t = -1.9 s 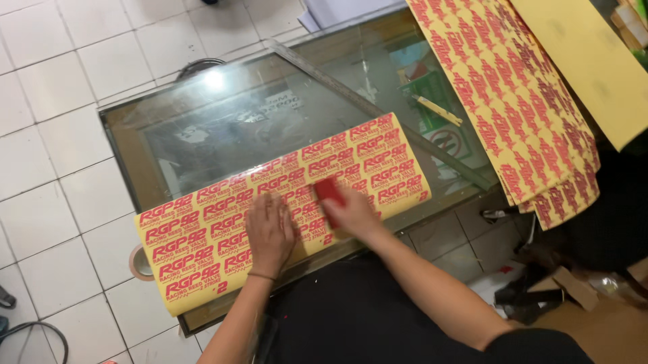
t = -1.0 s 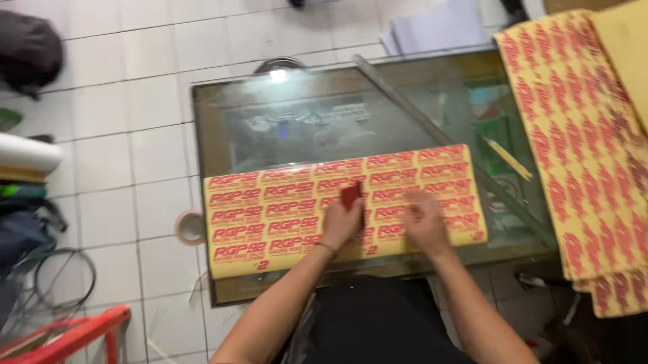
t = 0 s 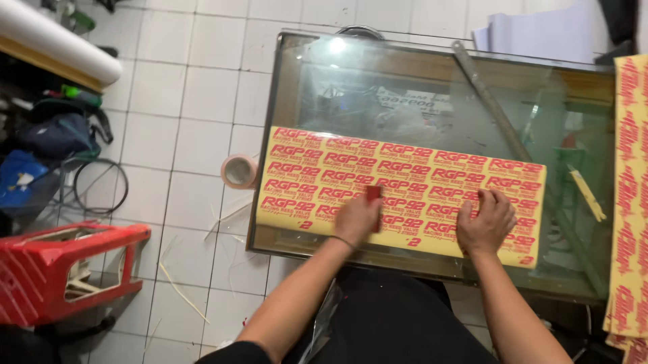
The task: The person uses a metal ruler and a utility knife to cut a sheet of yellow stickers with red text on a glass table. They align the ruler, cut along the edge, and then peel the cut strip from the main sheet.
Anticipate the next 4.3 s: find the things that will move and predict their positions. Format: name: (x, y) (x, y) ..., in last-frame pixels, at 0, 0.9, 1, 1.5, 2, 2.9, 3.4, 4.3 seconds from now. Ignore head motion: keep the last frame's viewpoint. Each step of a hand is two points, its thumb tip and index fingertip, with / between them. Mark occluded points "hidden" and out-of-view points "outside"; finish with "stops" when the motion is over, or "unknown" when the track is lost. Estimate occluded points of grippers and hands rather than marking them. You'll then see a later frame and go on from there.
red squeegee: (374, 204) (369, 203) (348, 207) (404, 176) (421, 217) (592, 153) stops
long metal ruler: (521, 162) (521, 162) (521, 162) (521, 162) (521, 162) (521, 162) (532, 147) (541, 175)
yellow utility knife: (587, 195) (587, 195) (587, 195) (587, 195) (587, 195) (581, 181) (580, 229) hidden
left hand: (381, 208)/(365, 217) (341, 224)/(326, 199) (341, 227)/(325, 201) (342, 229)/(326, 203) (378, 227)/(372, 202) (492, 222)/(484, 193) (508, 199)/(504, 181) (529, 218)/(534, 176)
right hand: (467, 207)/(481, 196) (380, 214)/(369, 200) (357, 215)/(346, 205) (408, 187)/(410, 198) (439, 232)/(440, 238) (568, 191)/(579, 177) (566, 243)/(572, 242) (519, 273)/(538, 269)

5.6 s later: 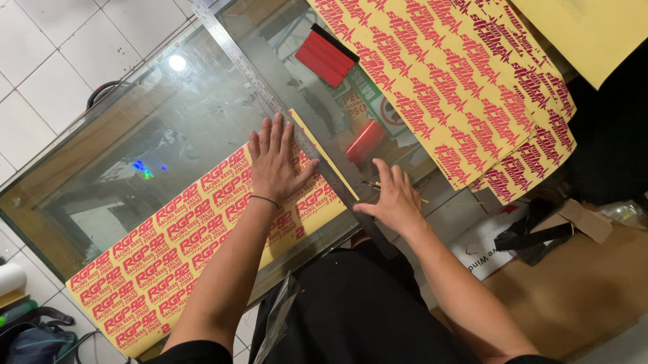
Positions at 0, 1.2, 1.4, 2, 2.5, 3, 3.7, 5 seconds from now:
long metal ruler: (299, 134) (297, 133) (299, 134) (299, 134) (299, 134) (298, 133) (288, 135) (290, 185)
yellow utility knife: (395, 192) (397, 192) (397, 194) (397, 193) (397, 193) (390, 187) (295, 114) (359, 188)
left hand: (320, 167)/(292, 128) (321, 166)/(290, 126) (320, 167)/(289, 127) (321, 167)/(290, 126) (322, 167)/(291, 126) (331, 177)/(290, 127) (332, 177)/(292, 126) (327, 211)/(284, 163)
right hand: (358, 215)/(377, 165) (356, 217)/(378, 167) (356, 218)/(377, 166) (358, 216)/(377, 166) (358, 217)/(377, 167) (379, 201)/(380, 188) (310, 131)/(308, 115) (356, 202)/(368, 189)

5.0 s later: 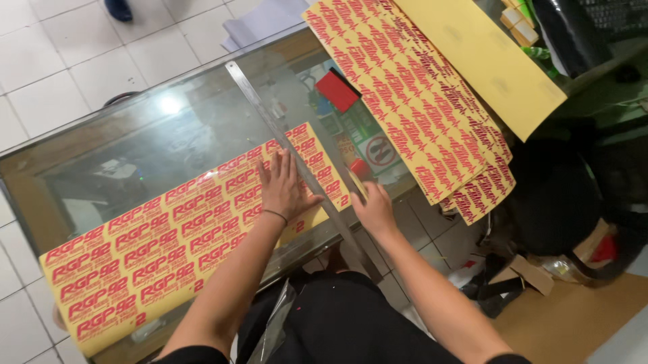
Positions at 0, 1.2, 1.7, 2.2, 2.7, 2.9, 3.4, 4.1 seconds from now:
long metal ruler: (304, 172) (284, 163) (162, 214) (164, 198) (159, 200) stops
yellow utility knife: (358, 184) (361, 233) (255, 182) (258, 147) (276, 171) stops
left hand: (328, 206)/(294, 162) (240, 220)/(195, 207) (182, 247)/(171, 247) (94, 238)/(46, 257) (78, 240)/(25, 266) stops
right hand: (352, 203)/(362, 194) (356, 244)/(358, 229) (266, 190)/(255, 179) (268, 166)/(255, 148) (283, 172)/(270, 159) stops

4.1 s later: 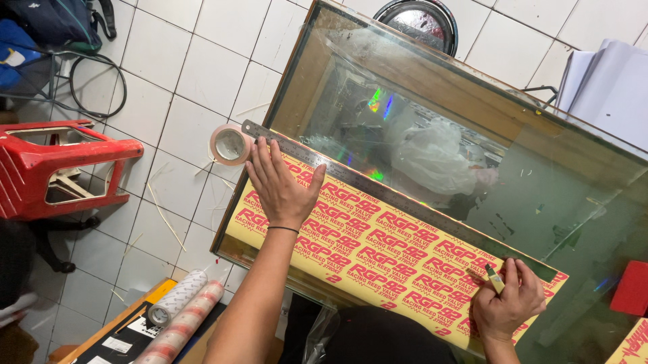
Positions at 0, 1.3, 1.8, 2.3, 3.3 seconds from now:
long metal ruler: (397, 200) (390, 195) (367, 190) (373, 187) (401, 190)
yellow utility knife: (496, 280) (473, 206) (294, 130) (313, 142) (391, 169)
left hand: (323, 170)/(274, 147) (331, 172)/(276, 145) (329, 170)/(279, 143) (330, 173)/(284, 141) (438, 218)/(369, 183)
right hand: (502, 292)/(509, 267) (461, 225)/(472, 194) (308, 149)/(303, 135) (332, 163)/(330, 156) (417, 179)/(418, 184)

